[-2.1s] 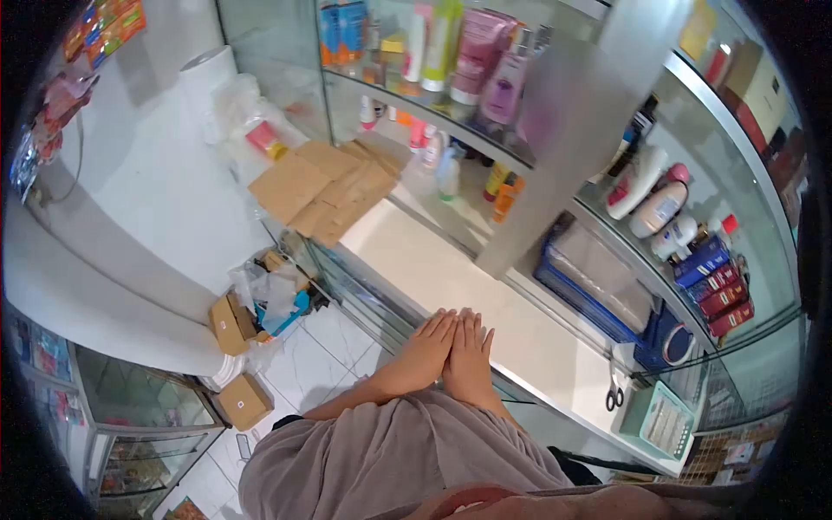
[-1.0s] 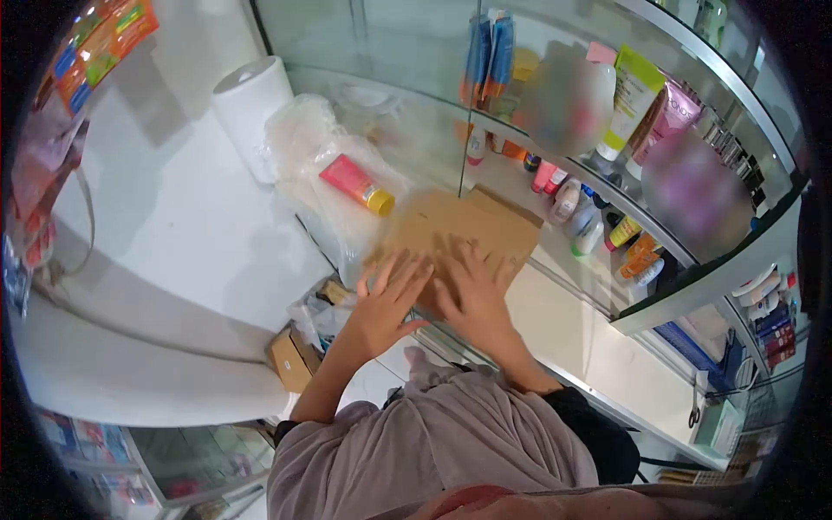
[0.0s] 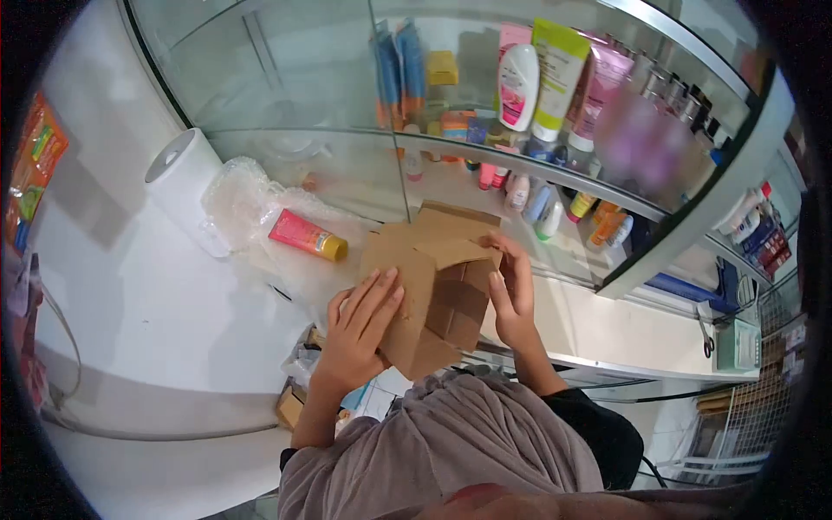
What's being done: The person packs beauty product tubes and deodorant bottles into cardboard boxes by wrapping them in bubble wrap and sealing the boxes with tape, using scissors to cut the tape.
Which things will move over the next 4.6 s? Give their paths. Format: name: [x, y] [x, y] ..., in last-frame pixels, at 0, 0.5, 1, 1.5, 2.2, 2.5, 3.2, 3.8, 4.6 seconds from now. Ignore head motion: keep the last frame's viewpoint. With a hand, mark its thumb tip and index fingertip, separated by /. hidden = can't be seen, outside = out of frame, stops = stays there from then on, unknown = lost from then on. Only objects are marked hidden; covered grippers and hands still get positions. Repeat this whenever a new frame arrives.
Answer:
small brown cardboard box: [429, 299] [524, 415] [631, 368] [665, 332] [657, 330] [656, 331] [657, 333] [671, 338] [647, 346]
left hand: [402, 342]/[397, 287] [511, 464]/[508, 416] [608, 414]/[615, 371] [671, 347]/[666, 305] [669, 352]/[668, 314] [666, 336]/[664, 309] [674, 335]/[673, 315] [697, 335]/[691, 296] [663, 360]/[674, 314]
right hand: [487, 274]/[490, 239] [608, 437]/[596, 383] [664, 415]/[700, 392] [699, 357]/[716, 335] [695, 348]/[697, 334] [694, 336]/[707, 314] [696, 337]/[698, 324] [702, 342]/[708, 313] [684, 311]/[665, 334]

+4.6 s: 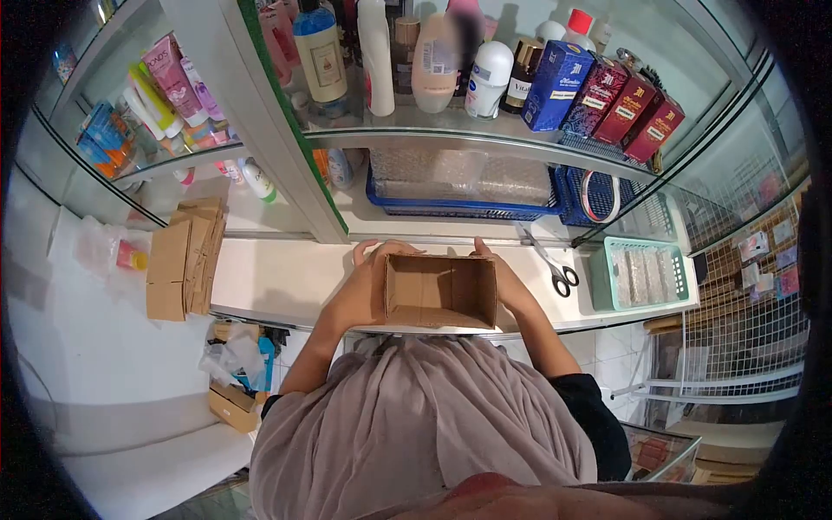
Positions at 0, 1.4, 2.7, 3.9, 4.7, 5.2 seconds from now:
small brown cardboard box: [439, 291] [441, 274] [432, 276] [438, 257] [430, 249] [430, 249]
left hand: [413, 317]/[411, 251] [414, 307]/[413, 258] [368, 260]/[406, 263] [406, 246]/[409, 236] [600, 234]/[591, 182] [602, 219]/[582, 175]
right hand: [474, 241]/[462, 274] [494, 243]/[498, 217] [468, 270]/[459, 263] [462, 240]/[463, 222] [590, 234]/[609, 206] [590, 232]/[589, 223]

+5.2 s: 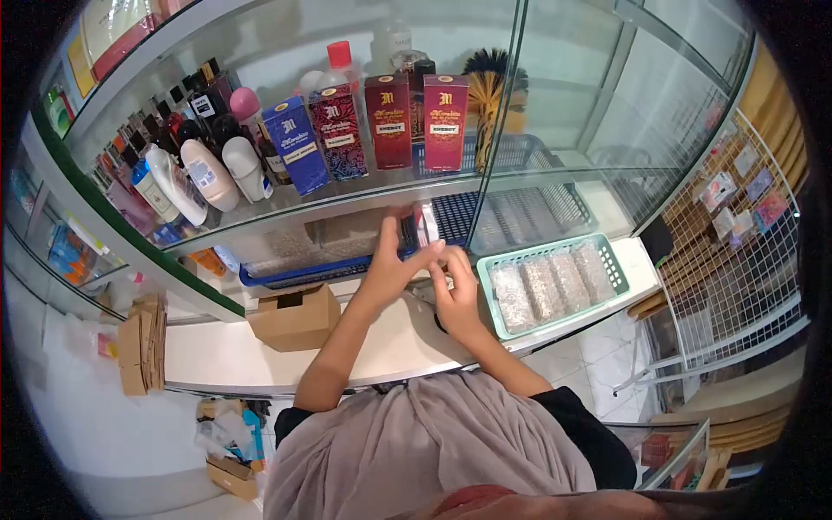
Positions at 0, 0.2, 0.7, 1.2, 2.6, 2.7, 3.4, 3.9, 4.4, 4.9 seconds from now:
roll of clear tape: [426, 226] [425, 239] [424, 247] [428, 260] [425, 253] [429, 254] [430, 253] [426, 280] [390, 304] [404, 295]
black-handled scissors: [430, 305] [430, 305] [435, 307] [436, 324] [505, 225] [505, 225] [506, 224] [501, 240] [427, 320] [427, 318]
left hand: [438, 247]/[412, 207] [429, 242]/[403, 213] [433, 240]/[430, 223] [436, 232]/[432, 228] [428, 231]/[428, 228] [428, 231]/[427, 230] [429, 233]/[427, 231] [426, 275]/[423, 273] [386, 314]/[386, 297] [398, 293]/[398, 274]
right hand: [431, 265]/[430, 256] [427, 269]/[430, 266] [446, 321]/[448, 304] [448, 341]/[458, 335] [533, 241]/[545, 229] [534, 240]/[539, 227] [534, 238]/[536, 225] [520, 258]/[534, 250] [438, 329]/[444, 323] [424, 292]/[425, 279]

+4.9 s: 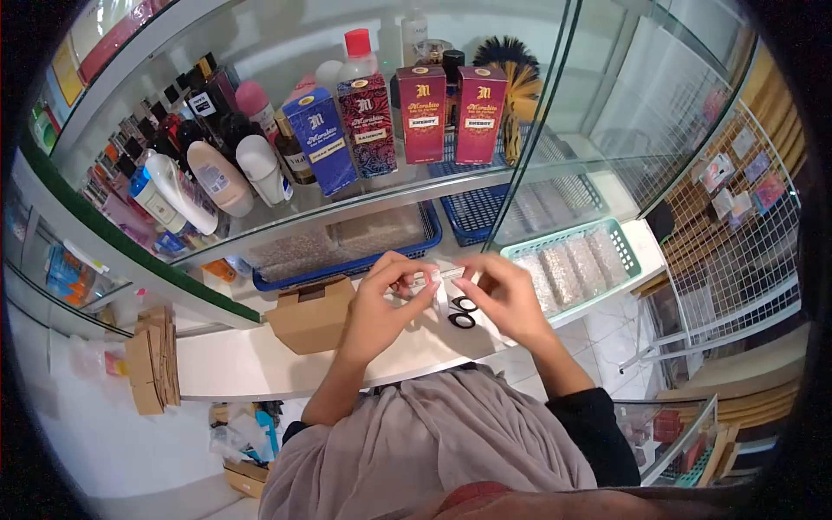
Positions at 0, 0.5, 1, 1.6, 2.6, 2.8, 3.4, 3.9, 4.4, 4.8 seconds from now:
small brown cardboard box: [311, 316] [311, 316] [311, 316] [311, 316] [311, 316] [317, 318] [314, 337] [314, 344] stops
roll of clear tape: [437, 291] [428, 246] [433, 222] stops
small piece of clear tape: hidden hidden hidden hidden [462, 203] [462, 205] [342, 327] [332, 328] [314, 336] [307, 344]
left hand: [433, 290]/[433, 271] [434, 264]/[417, 234] [447, 260]/[442, 250] [441, 255]/[431, 242] [280, 312]/[257, 298] [286, 310]/[265, 293] [297, 337]/[278, 317] [293, 344]/[281, 327] [288, 350]/[291, 332] [306, 368]/[295, 337]
right hand: [459, 288]/[459, 274] [444, 243]/[445, 232] [445, 203]/[451, 193] [449, 185]/[477, 166] [470, 208]/[463, 216] [475, 214]/[469, 225] [337, 326]/[342, 316] [331, 315]/[333, 315] [314, 332]/[321, 326] [317, 344]/[313, 336]

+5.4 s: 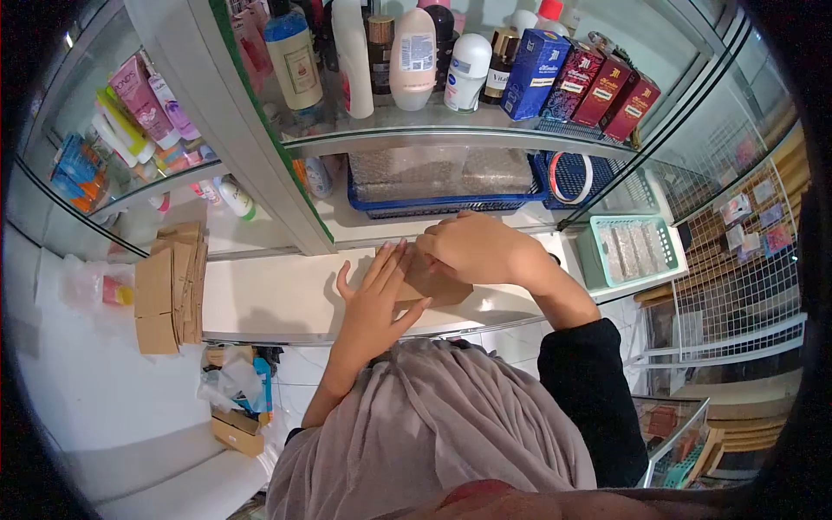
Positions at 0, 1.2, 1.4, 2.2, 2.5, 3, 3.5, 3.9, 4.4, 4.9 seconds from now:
small brown cardboard box: [430, 277] [428, 276] [428, 274] [428, 275] [427, 273] [426, 271] [421, 280] [459, 258] [472, 280] [474, 274]
left hand: [425, 302]/[405, 253] [420, 304]/[418, 288] [421, 304]/[419, 289] [421, 303]/[415, 287] [421, 304]/[424, 276] [420, 304]/[425, 288] [383, 276]/[370, 256] [433, 298]/[400, 233] [431, 318]/[446, 279] [439, 315]/[452, 265]
right hand: [443, 260]/[426, 249] [429, 261]/[434, 247] [428, 263]/[436, 238] [417, 262]/[426, 243] [421, 267]/[427, 245] [435, 276]/[432, 242] [468, 273]/[467, 268] [513, 246]/[500, 230] [519, 306]/[507, 275] [523, 309]/[514, 254]

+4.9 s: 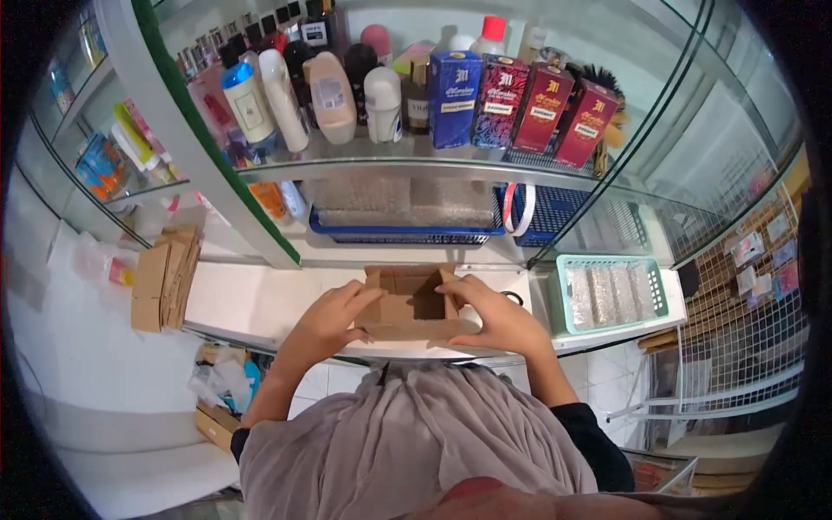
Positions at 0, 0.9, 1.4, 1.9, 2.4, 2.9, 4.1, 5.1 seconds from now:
orange tube with white cap: hidden hidden hidden [264, 202] [264, 202] [270, 212] [235, 279] [233, 279]
left hand: [368, 337]/[382, 291] [332, 332]/[330, 322] [312, 353]/[322, 367] [211, 298]/[220, 313] [238, 213]/[248, 203] [254, 204]/[272, 205] [238, 319]/[228, 271] [236, 320]/[225, 272]
right hand: [450, 345]/[443, 288] [478, 307]/[479, 295] [326, 341]/[335, 360] [225, 290]/[228, 307] [252, 226]/[266, 216] [260, 216]/[278, 206] [236, 286]/[240, 276] [235, 289]/[241, 276]

